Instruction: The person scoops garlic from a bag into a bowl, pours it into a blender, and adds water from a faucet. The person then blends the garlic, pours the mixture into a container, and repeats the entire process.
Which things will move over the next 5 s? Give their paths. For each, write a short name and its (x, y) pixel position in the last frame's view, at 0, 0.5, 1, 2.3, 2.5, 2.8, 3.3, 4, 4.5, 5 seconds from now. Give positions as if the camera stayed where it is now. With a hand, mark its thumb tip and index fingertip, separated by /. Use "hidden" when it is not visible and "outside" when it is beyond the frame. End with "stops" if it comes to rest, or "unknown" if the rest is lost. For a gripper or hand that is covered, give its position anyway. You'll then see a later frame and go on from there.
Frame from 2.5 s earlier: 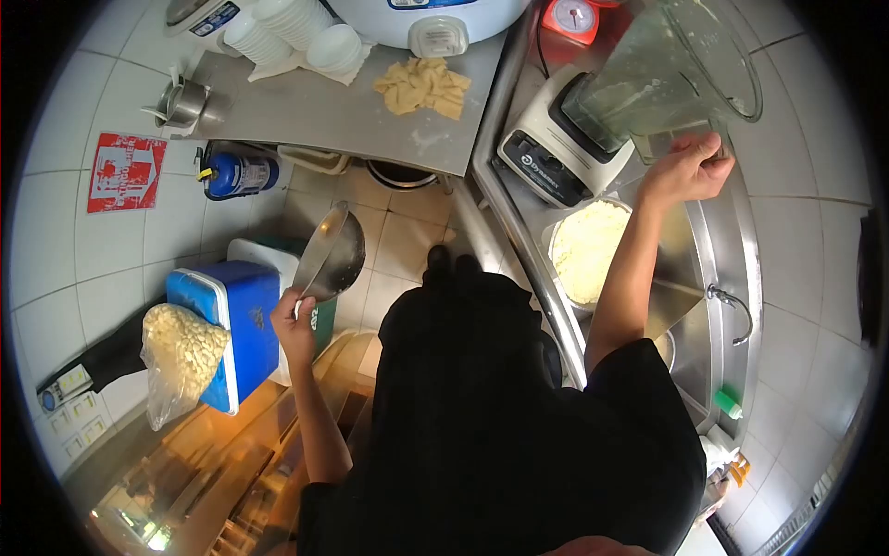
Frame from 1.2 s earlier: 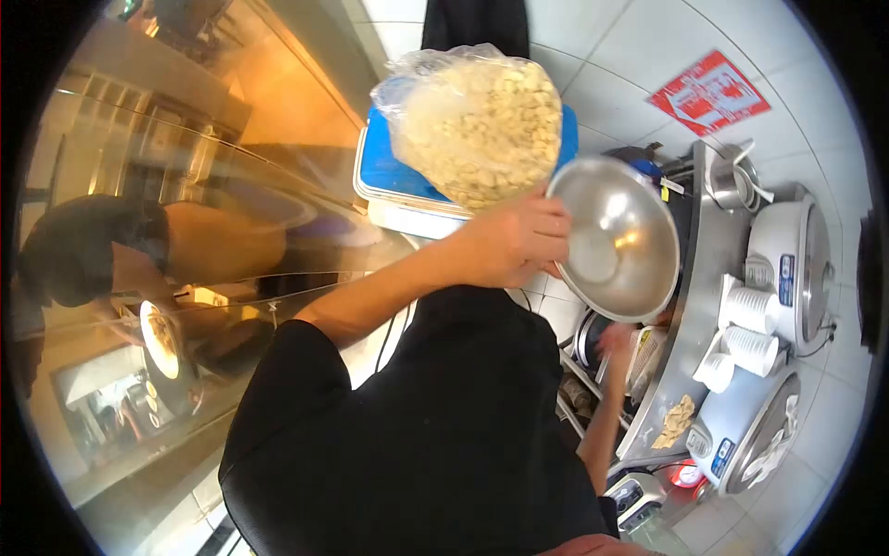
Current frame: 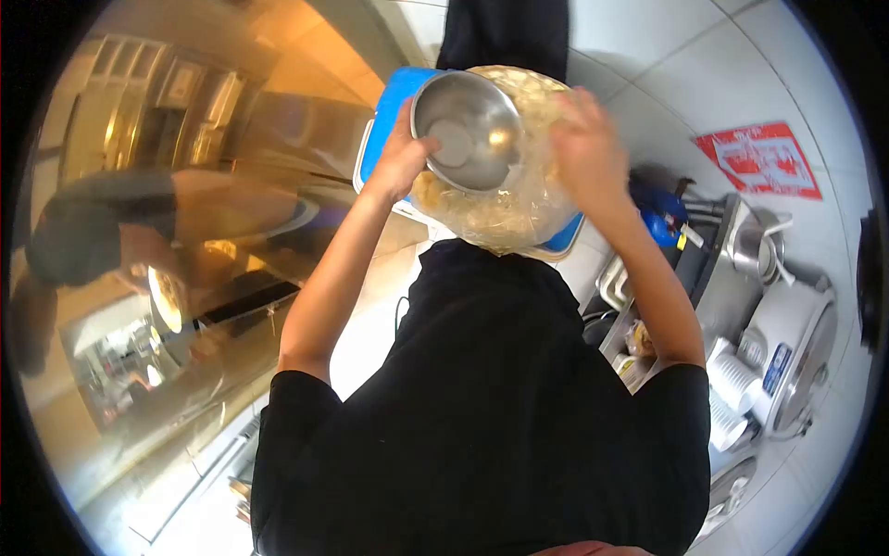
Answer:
small stainless steel bowl: (467, 131) (335, 170) (416, 114) (489, 102) (485, 84) (486, 111) (486, 127) (503, 129) (476, 128) (454, 120)
clear plastic bag of peeled garlic: (507, 188) (497, 176) (511, 180) (504, 148) (498, 144) (497, 150) (495, 152) (500, 155) (498, 164) (484, 188)
left hand: (442, 135)/(429, 93) (295, 222)/(270, 161) (372, 131)/(345, 95) (454, 125)/(466, 62) (443, 110)/(464, 50) (471, 133)/(485, 77) (477, 151)/(464, 99) (470, 156)/(476, 152) (449, 155)/(460, 149) (432, 151)/(444, 142)
right hand: (562, 125)/(564, 104) (505, 115)/(488, 94) (448, 46)/(438, 30) (587, 120)/(590, 100) (582, 121)/(584, 101) (574, 129)/(579, 103) (551, 129)/(573, 102) (567, 128)/(580, 96) (593, 125)/(595, 123) (511, 117)/(516, 95)

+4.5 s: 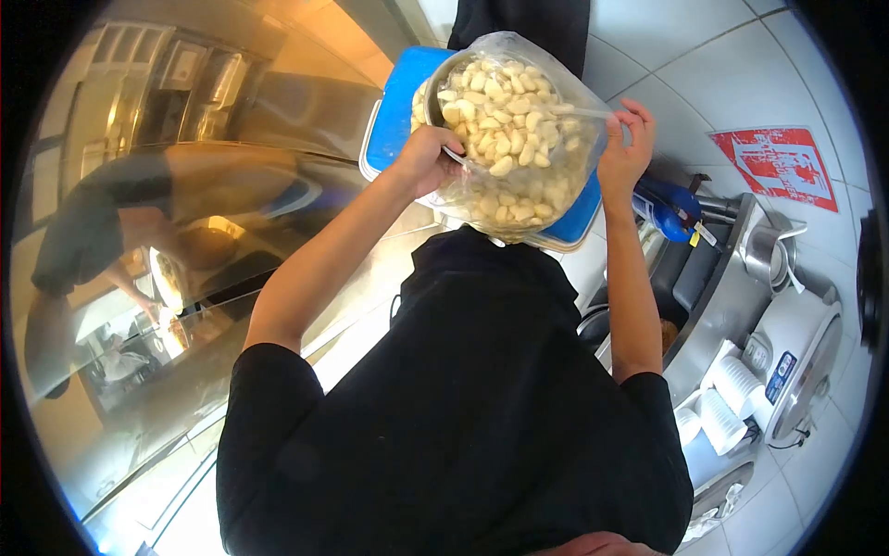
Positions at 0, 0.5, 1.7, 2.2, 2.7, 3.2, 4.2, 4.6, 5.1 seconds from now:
small stainless steel bowl: (489, 111) (466, 102) (489, 105) (419, 68) (681, 367) outside outside outside (722, 266)
clear plastic bag of peeled garlic: (511, 150) (496, 175) (521, 170) (509, 163) (526, 177) (526, 177) (526, 177) (526, 177) (505, 160)
left hand: (460, 139)/(472, 132) (442, 134)/(454, 125) (464, 143)/(479, 128) (385, 113)/(409, 108) (619, 372)/(637, 360) outside outside (613, 498)/(618, 499) (471, 135)/(478, 129)
right hand: (613, 114)/(616, 112) (529, 101)/(534, 77) (624, 100)/(618, 90) (629, 126)/(641, 114) (644, 443)/(675, 386) outside outside outside (730, 351)/(796, 332)

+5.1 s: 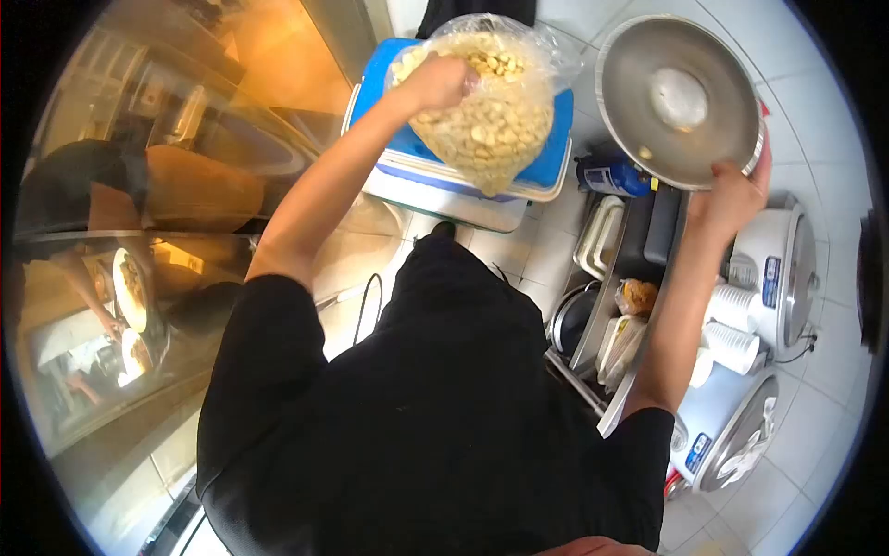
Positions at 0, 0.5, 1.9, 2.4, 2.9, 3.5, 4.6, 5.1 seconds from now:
small stainless steel bowl: (679, 101) (479, 65) (551, 74) (746, 476) outside (633, 424) (635, 417) (635, 417)
clear plastic bag of peeled garlic: (483, 106) (448, 91) (478, 109) (462, 58) stops
clear blender jar: (638, 535) (638, 535) (638, 535) (638, 535) (638, 535) (638, 535) (627, 554) outside
left hand: (456, 79)/(462, 75) (365, 85)/(369, 76) (445, 54)/(434, 29) (597, 140)/(604, 116) (681, 389)/(691, 395) (674, 436)/(684, 434) (636, 535)/(655, 535) outside
right hand: (718, 161)/(755, 125) (513, 41)/(478, 22) (580, 101)/(603, 76) (716, 517)/(731, 520) outside (610, 440)/(614, 450) outside outside

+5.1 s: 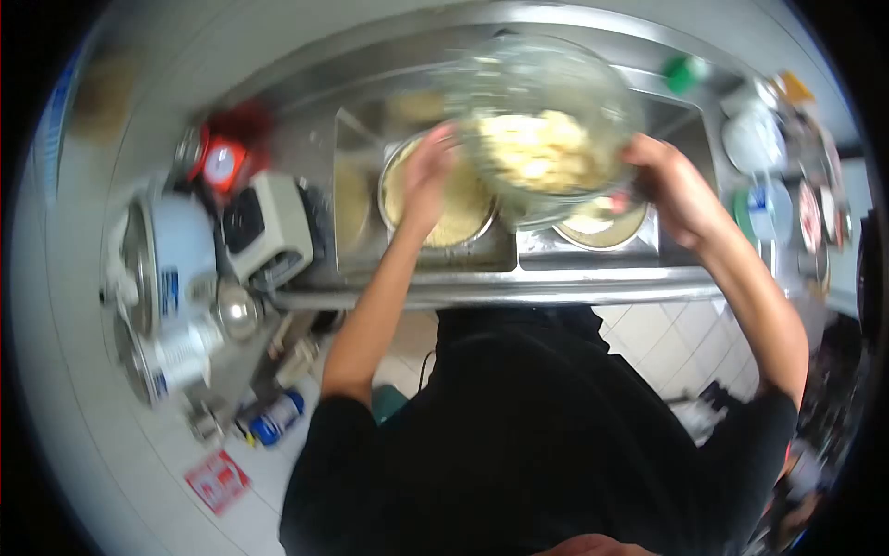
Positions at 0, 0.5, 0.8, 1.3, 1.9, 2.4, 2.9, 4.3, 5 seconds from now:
clear blender jar: (542, 128) (605, 161) (566, 151) (554, 139) (550, 144) (554, 141) (555, 138) (561, 155) (552, 162)
left hand: (447, 154)/(443, 122) (531, 65)/(506, 45) (510, 111)/(510, 97) (280, 289)/(250, 276) (254, 274)/(267, 274) (254, 269)/(267, 268) (329, 237)/(326, 229) (414, 264)/(412, 254) (414, 264)/(415, 256)
right hand: (621, 144)/(601, 157) (632, 145)/(631, 157) (581, 118)/(584, 136) (571, 114)/(573, 132) (566, 118)/(576, 139) (570, 114)/(569, 133) (576, 126)/(574, 142) (567, 140)/(576, 174) (561, 137)/(562, 165)

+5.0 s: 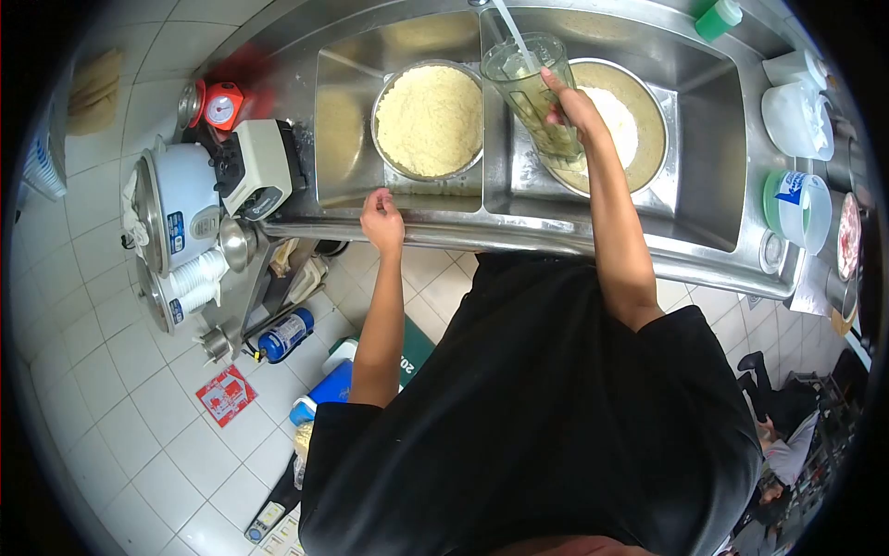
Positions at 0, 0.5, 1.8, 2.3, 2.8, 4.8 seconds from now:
clear blender jar: (533, 95) (535, 96) (533, 42) (560, 56) (647, 122) (171, 181)
left hand: (383, 197)/(386, 189) (386, 195)/(387, 189) outside outside (462, 19)/(466, 2) unknown
right hand: (543, 67)/(550, 99) (544, 68)/(547, 99) (581, 60)/(590, 81) (612, 87)/(616, 109) (728, 218)/(721, 186) unknown

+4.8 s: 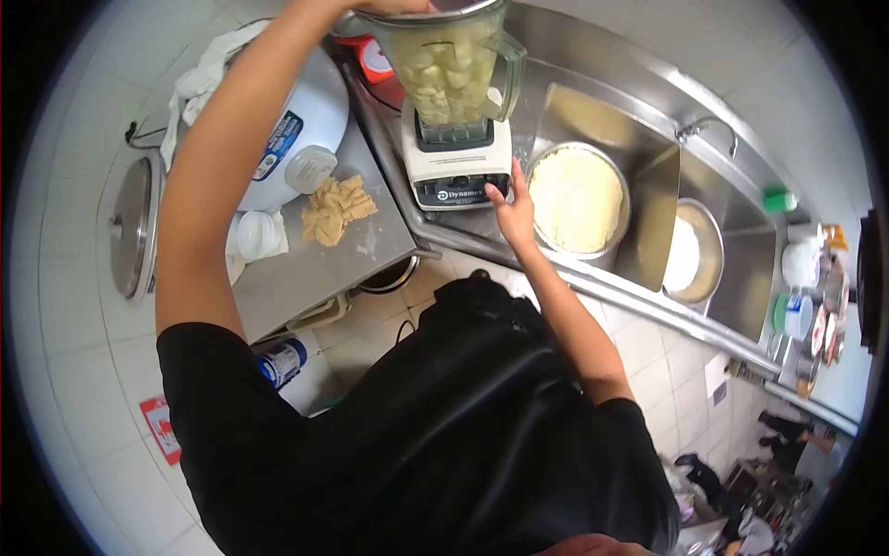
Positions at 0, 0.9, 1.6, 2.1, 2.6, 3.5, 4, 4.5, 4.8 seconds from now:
small stainless steel bowl: hidden outside outside outside hidden hidden outside (559, 13) (670, 178)
clear blender jar: (447, 67) (447, 67) (447, 67) (447, 67) (447, 67) (447, 67) (474, 49) (712, 213) (763, 257)

